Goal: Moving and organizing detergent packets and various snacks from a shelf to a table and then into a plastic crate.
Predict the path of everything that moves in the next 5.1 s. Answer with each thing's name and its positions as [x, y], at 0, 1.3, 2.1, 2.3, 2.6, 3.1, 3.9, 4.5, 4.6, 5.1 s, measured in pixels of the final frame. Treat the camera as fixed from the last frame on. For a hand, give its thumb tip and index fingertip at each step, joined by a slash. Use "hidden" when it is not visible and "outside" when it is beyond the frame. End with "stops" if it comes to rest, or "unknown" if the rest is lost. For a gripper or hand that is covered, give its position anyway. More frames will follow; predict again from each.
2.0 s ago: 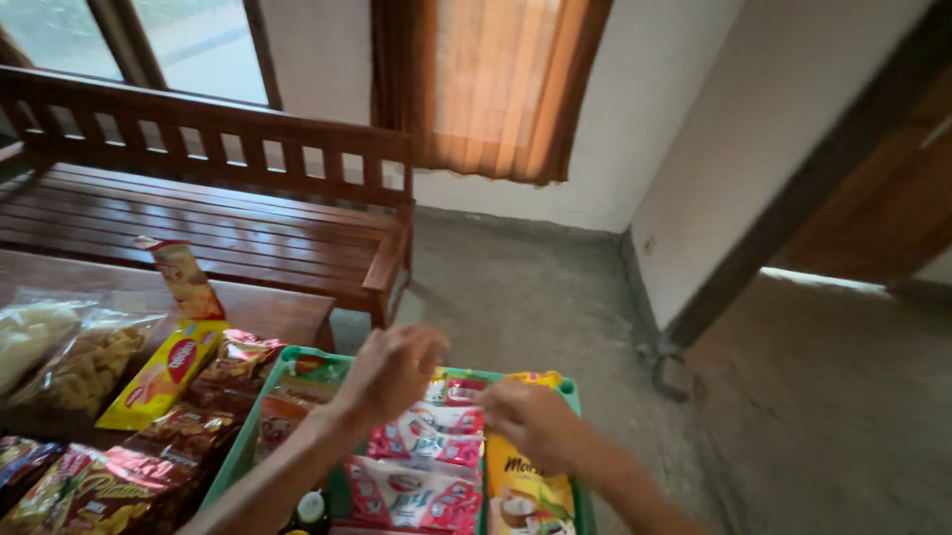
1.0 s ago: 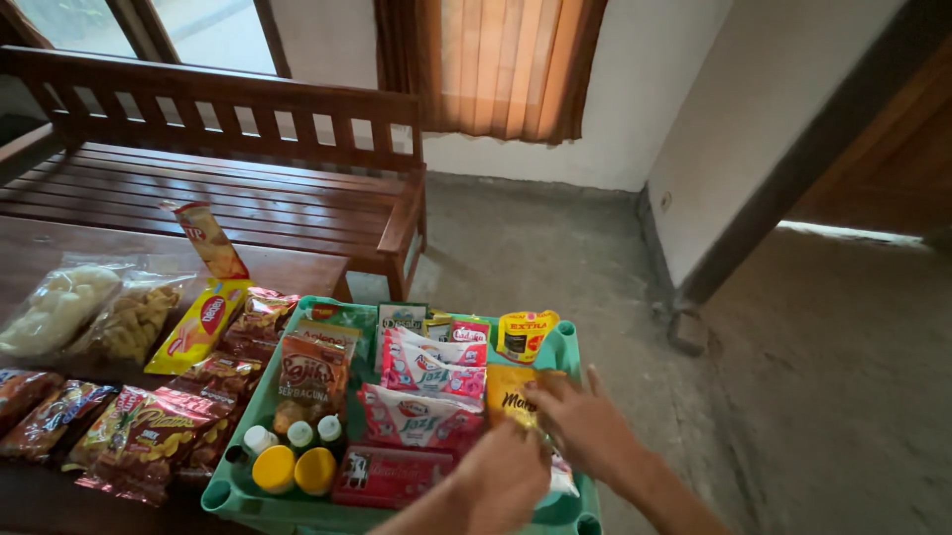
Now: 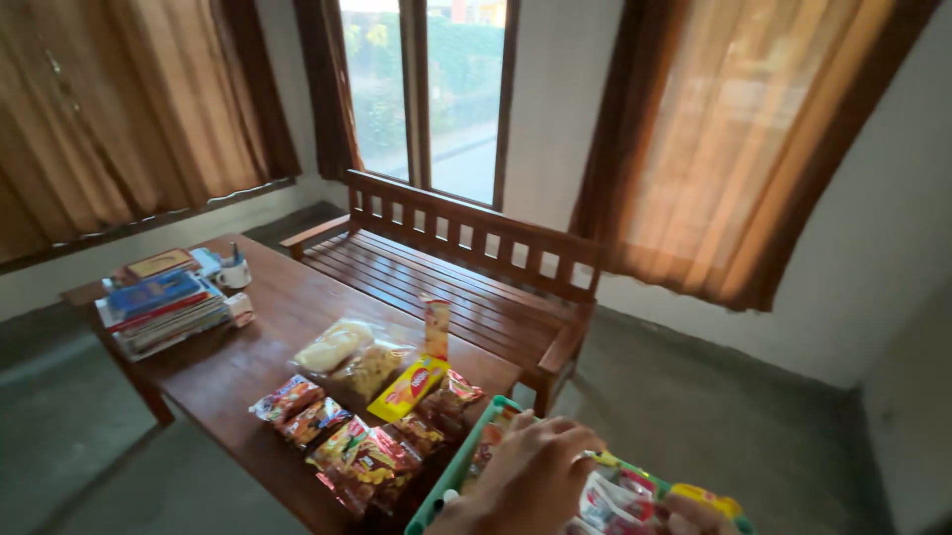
strip of brown Piattos snack packets: [405, 443] [405, 443] [434, 452] [432, 453] [428, 452] [430, 472] [414, 466] [410, 437] [405, 433] [429, 423]
left hand: [586, 463]/[594, 453] [379, 422]/[385, 411] [413, 464]/[426, 444] [416, 462]/[430, 431] [407, 466]/[416, 434] [408, 470]/[410, 449] [393, 457]/[399, 447] [401, 448]/[412, 443] [400, 457]/[410, 451] [402, 489]/[411, 472]
right hand: [679, 512]/[672, 500] [395, 499]/[410, 479] [461, 493]/[482, 487] [463, 491]/[481, 486] [458, 501]/[473, 504] outside [465, 527]/outside [444, 515]/[452, 503] [449, 484]/[453, 470] [489, 419]/[498, 413]

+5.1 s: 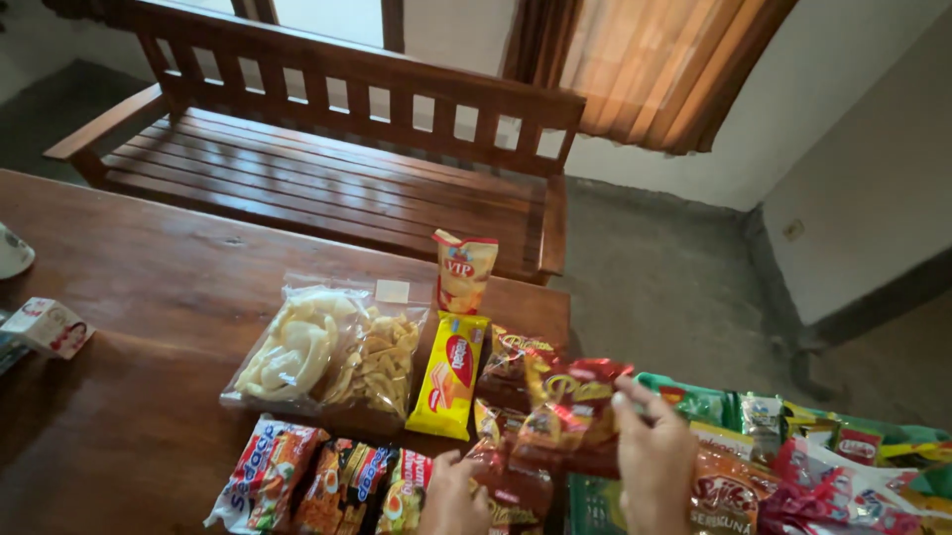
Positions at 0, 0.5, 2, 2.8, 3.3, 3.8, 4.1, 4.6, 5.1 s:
strip of brown Piattos snack packets: [535, 431] [507, 446] [456, 447] stops
white and red Sedaap noodle packet: [268, 476] [268, 476] [263, 468] [209, 478] [213, 474] [213, 467] [194, 472] [191, 472] [211, 471]
black and orange Sedaap noodle packet: [345, 487] [345, 487] [345, 485] [356, 480] [333, 502] [314, 487] [297, 504] [310, 498] [335, 499]
left hand: [476, 489]/[476, 462] [487, 484]/[461, 428] [303, 490]/[254, 439] [257, 464]/[218, 426] [282, 518]/[265, 447] [269, 514]/[262, 444] [246, 514]/[247, 446] [257, 507]/[256, 446] [290, 509]/[278, 445]
right hand: [618, 400]/[619, 386] [545, 458]/[558, 446] outside/[355, 476] [301, 532]/[303, 479] outside/[335, 481] outside/[328, 463] [338, 534]/[292, 495] outside/[293, 485] outside/[316, 507]

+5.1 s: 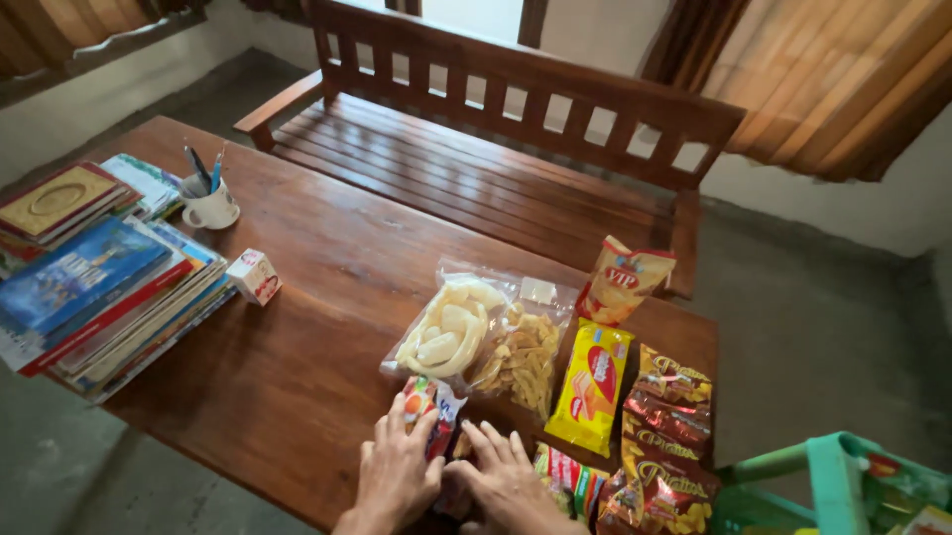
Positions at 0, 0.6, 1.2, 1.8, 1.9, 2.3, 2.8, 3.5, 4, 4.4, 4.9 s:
cream and red VIP pouch: [622, 282] [622, 282] [622, 282] [622, 282] [622, 282] [622, 282] [622, 282] [623, 271] [668, 297] [654, 298] [583, 243]
white and red Sedaap noodle packet: [425, 415] [418, 394] stops
black and orange Sedaap noodle packet: [466, 464] [492, 448] [484, 446] stops
left hand: [439, 463]/[433, 404] [501, 462]/[499, 429] [483, 402]/[483, 373] [484, 347]/[464, 285] [484, 342]/[463, 283] [488, 333]/[460, 281] [522, 340]/[497, 286] [584, 351]/[578, 301] [606, 367]/[605, 326] [588, 366]/[587, 327] [515, 340]/[506, 306]
right hand: [473, 519]/[456, 467] [528, 475]/[530, 466] [530, 437]/[532, 418] [501, 373]/[521, 324] [499, 374]/[520, 325] [535, 374]/[559, 339] [604, 334]/[610, 321] [656, 266]/[650, 246] [699, 292]/[692, 273] [690, 289]/[679, 269] [611, 233]/[607, 219]

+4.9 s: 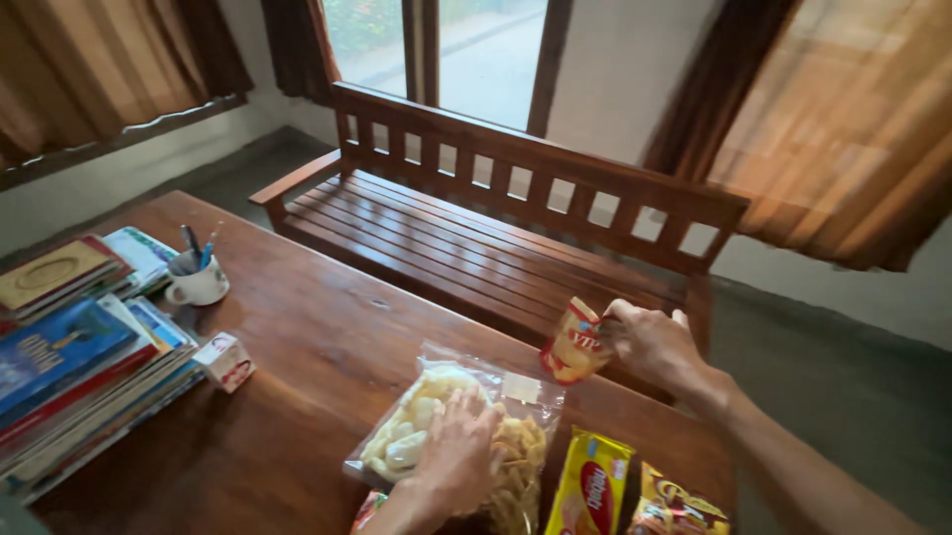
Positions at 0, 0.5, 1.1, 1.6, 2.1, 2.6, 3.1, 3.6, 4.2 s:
cream and red VIP pouch: [580, 343] [580, 342] [618, 377] [620, 381] [636, 387] stops
left hand: [501, 453]/[493, 411] [490, 472]/[499, 412] [575, 534]/[579, 482] outside/[581, 505] outside/[581, 488] outside unknown
right hand: [611, 336]/[606, 319] [605, 338]/[604, 320] [646, 377]/[644, 348] [658, 377]/[666, 363] outside/[734, 517] outside unknown

